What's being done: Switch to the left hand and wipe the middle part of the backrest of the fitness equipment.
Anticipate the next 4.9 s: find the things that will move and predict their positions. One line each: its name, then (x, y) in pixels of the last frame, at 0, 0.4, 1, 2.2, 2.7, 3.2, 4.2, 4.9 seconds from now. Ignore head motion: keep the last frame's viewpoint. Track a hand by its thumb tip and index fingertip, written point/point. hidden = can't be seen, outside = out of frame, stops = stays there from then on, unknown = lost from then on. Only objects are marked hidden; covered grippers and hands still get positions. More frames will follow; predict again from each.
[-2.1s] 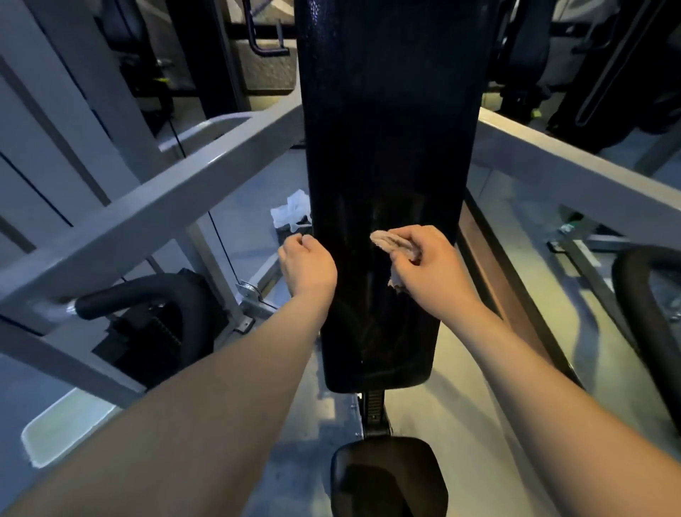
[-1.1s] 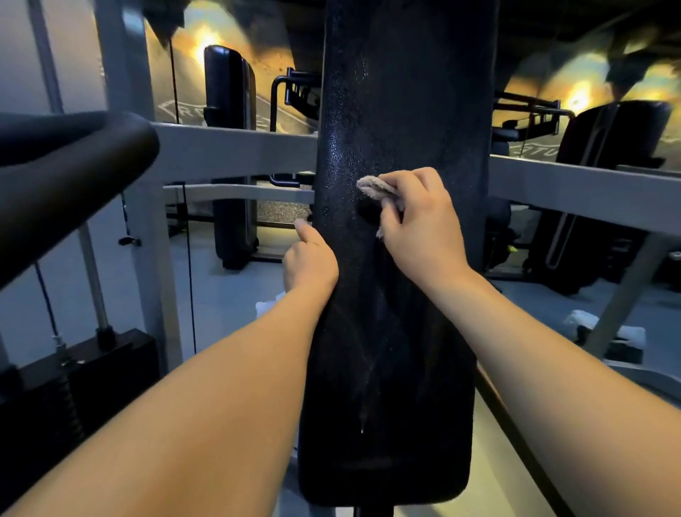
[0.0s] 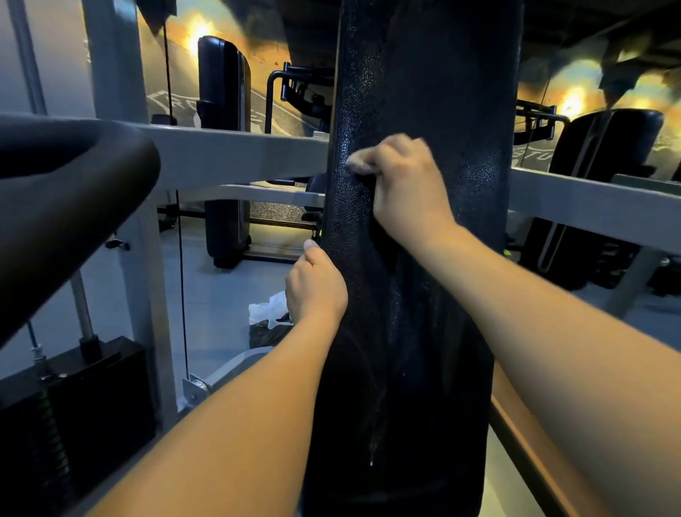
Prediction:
small crumpled white wipe: (359, 164) (402, 145) (430, 158) (474, 185) (475, 131) (453, 210) (471, 153) (408, 220)
left hand: (303, 243)/(320, 258) (305, 243)/(325, 262) (304, 242)/(325, 262) (384, 211)/(390, 183) (387, 221)/(385, 187) stops
right hand: (392, 176)/(363, 172) (431, 159)/(401, 149) (452, 168)/(431, 153) (500, 203)/(472, 176) (482, 185)/(467, 137) (477, 226)/(454, 213) (490, 162)/(471, 146) (433, 230)/(414, 215)

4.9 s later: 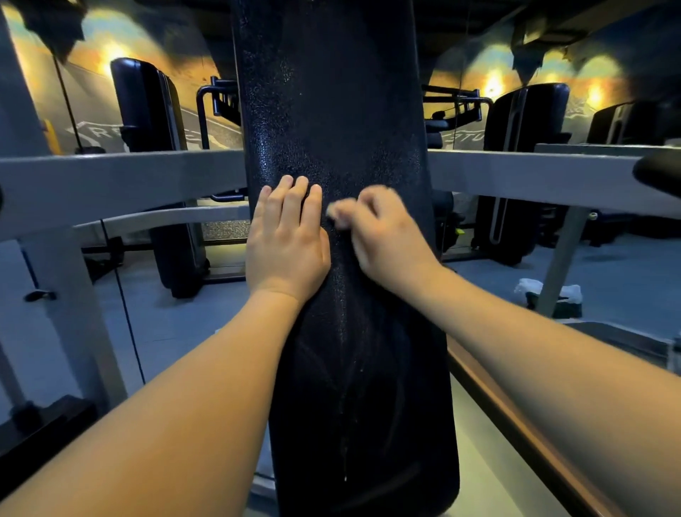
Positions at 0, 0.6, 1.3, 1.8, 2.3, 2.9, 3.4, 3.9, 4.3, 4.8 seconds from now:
small crumpled white wipe: (335, 215) (413, 252) (422, 257) (414, 275) (385, 276) (372, 254) (354, 281) (340, 318) (323, 312) (314, 277)
left hand: (313, 220)/(306, 183) (314, 221)/(305, 183) (315, 221)/(306, 183) (316, 223)/(306, 183) (316, 222)/(307, 184) (317, 222)/(307, 184) (315, 224)/(307, 185) (313, 223)/(308, 185) (306, 218)/(309, 188) (265, 264)/(255, 212)
right hand: (361, 220)/(340, 209) (416, 265)/(418, 252) (424, 269)/(432, 262) (416, 289)/(419, 270) (396, 279)/(396, 268) (386, 269)/(378, 246) (367, 277)/(361, 271) (350, 312)/(349, 308) (336, 309)/(329, 302) (329, 277)/(324, 269)

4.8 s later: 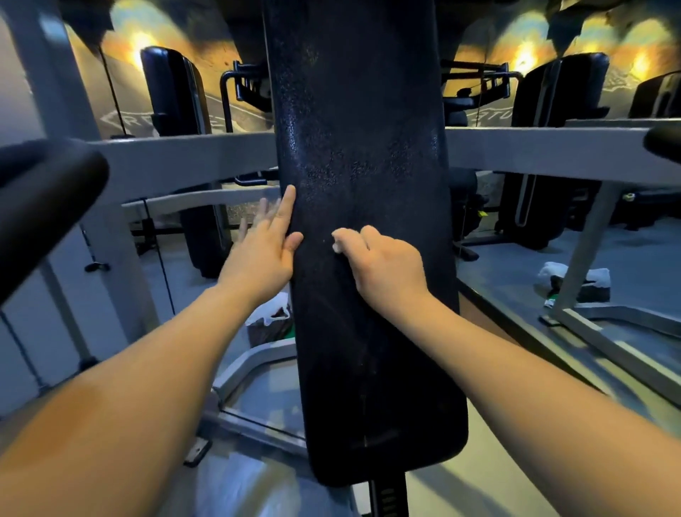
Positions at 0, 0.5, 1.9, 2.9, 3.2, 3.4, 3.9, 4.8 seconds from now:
small crumpled white wipe: (337, 245) (317, 267) (307, 157) (303, 307) (301, 268) (298, 327) (309, 348) (339, 224)
left hand: (294, 233)/(285, 187) (294, 232)/(286, 187) (263, 243)/(274, 207) (267, 276)/(288, 251) (267, 280)/(290, 253) (259, 290)/(287, 247) (267, 281)/(283, 248) (304, 253)/(310, 222)
right hand: (350, 245)/(346, 238) (330, 268)/(323, 264) (322, 157)/(320, 162) (321, 306)/(307, 302) (311, 264)/(308, 259) (322, 329)/(306, 325) (324, 351)/(314, 344) (349, 230)/(350, 216)

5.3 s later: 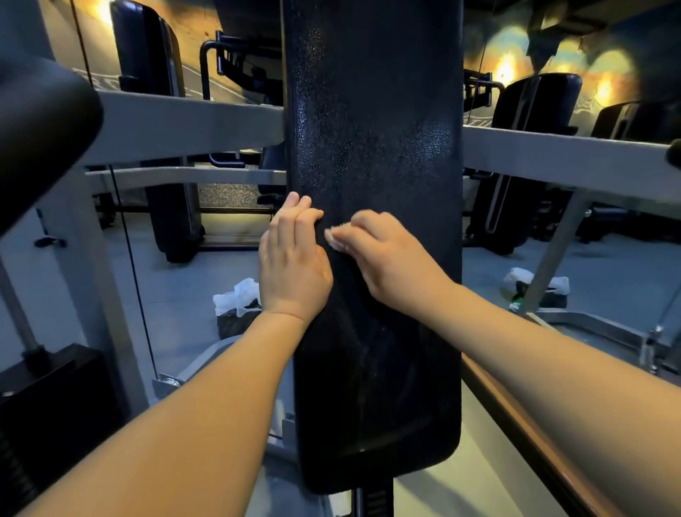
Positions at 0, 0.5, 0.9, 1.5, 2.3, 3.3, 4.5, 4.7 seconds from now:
small crumpled white wipe: (334, 239) (340, 204) (386, 248) (403, 218) (435, 264) (472, 211) (470, 152) (470, 142)
left hand: (308, 246)/(314, 213) (308, 247)/(314, 213) (332, 228)/(343, 205) (368, 209)/(366, 177) stops
right hand: (351, 244)/(338, 234) (352, 212)/(343, 201) (406, 251)/(390, 235) (420, 231)/(411, 220) (456, 270)/(443, 265) (470, 214)/(461, 209) (460, 174)/(446, 165) (464, 137)/(454, 144)

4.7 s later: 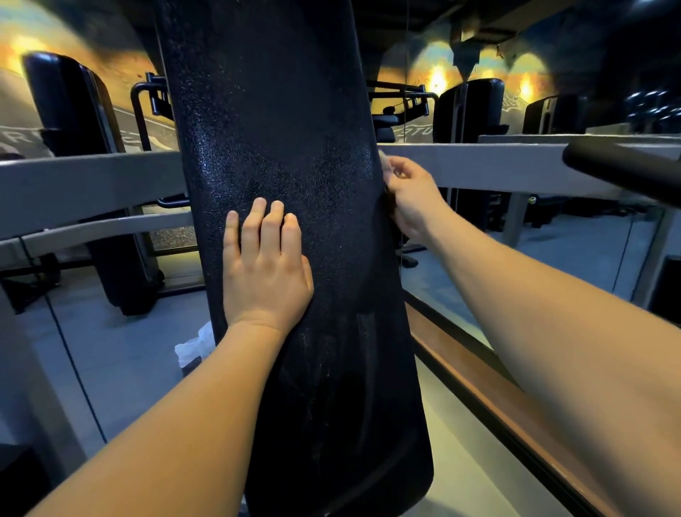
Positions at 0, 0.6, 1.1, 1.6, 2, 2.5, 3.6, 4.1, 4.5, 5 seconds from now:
small crumpled white wipe: (385, 164) (397, 229) (405, 276) (416, 320) (417, 324) (410, 292) (412, 332) (424, 390) (440, 445) (421, 406)
right hand: (378, 160)/(371, 167) (391, 226)/(393, 232) (401, 280)/(405, 291) (412, 329)/(417, 333) (412, 327)/(417, 340) (391, 289)/(388, 295) (420, 319)/(416, 343) (420, 362)/(414, 387) (417, 402)/(424, 432) (430, 396)/(418, 417)

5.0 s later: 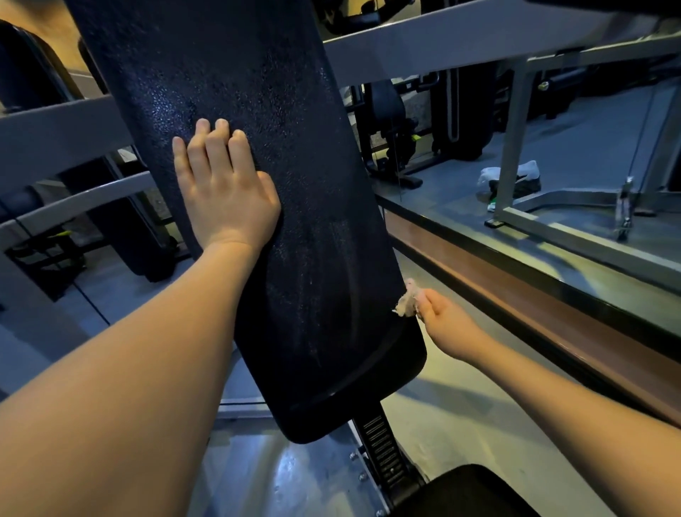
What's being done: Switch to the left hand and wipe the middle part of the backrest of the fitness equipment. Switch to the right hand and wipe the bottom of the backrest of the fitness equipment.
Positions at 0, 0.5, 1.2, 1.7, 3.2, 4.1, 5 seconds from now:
small crumpled white wipe: (409, 300) (405, 290) (350, 267) (324, 279) (279, 301) (297, 221) (310, 257)
left hand: (252, 172)/(231, 136) (256, 175)/(235, 141) (265, 245)/(239, 201) (267, 245)/(238, 202) (233, 289)/(236, 237) (276, 230)/(283, 210) (298, 278)/(306, 257)
right hand: (415, 289)/(407, 310) (410, 271)/(409, 299) (357, 280)/(356, 269) (331, 287)/(327, 274) (294, 320)/(284, 308) (339, 245)/(330, 209) (338, 248)/(332, 208)

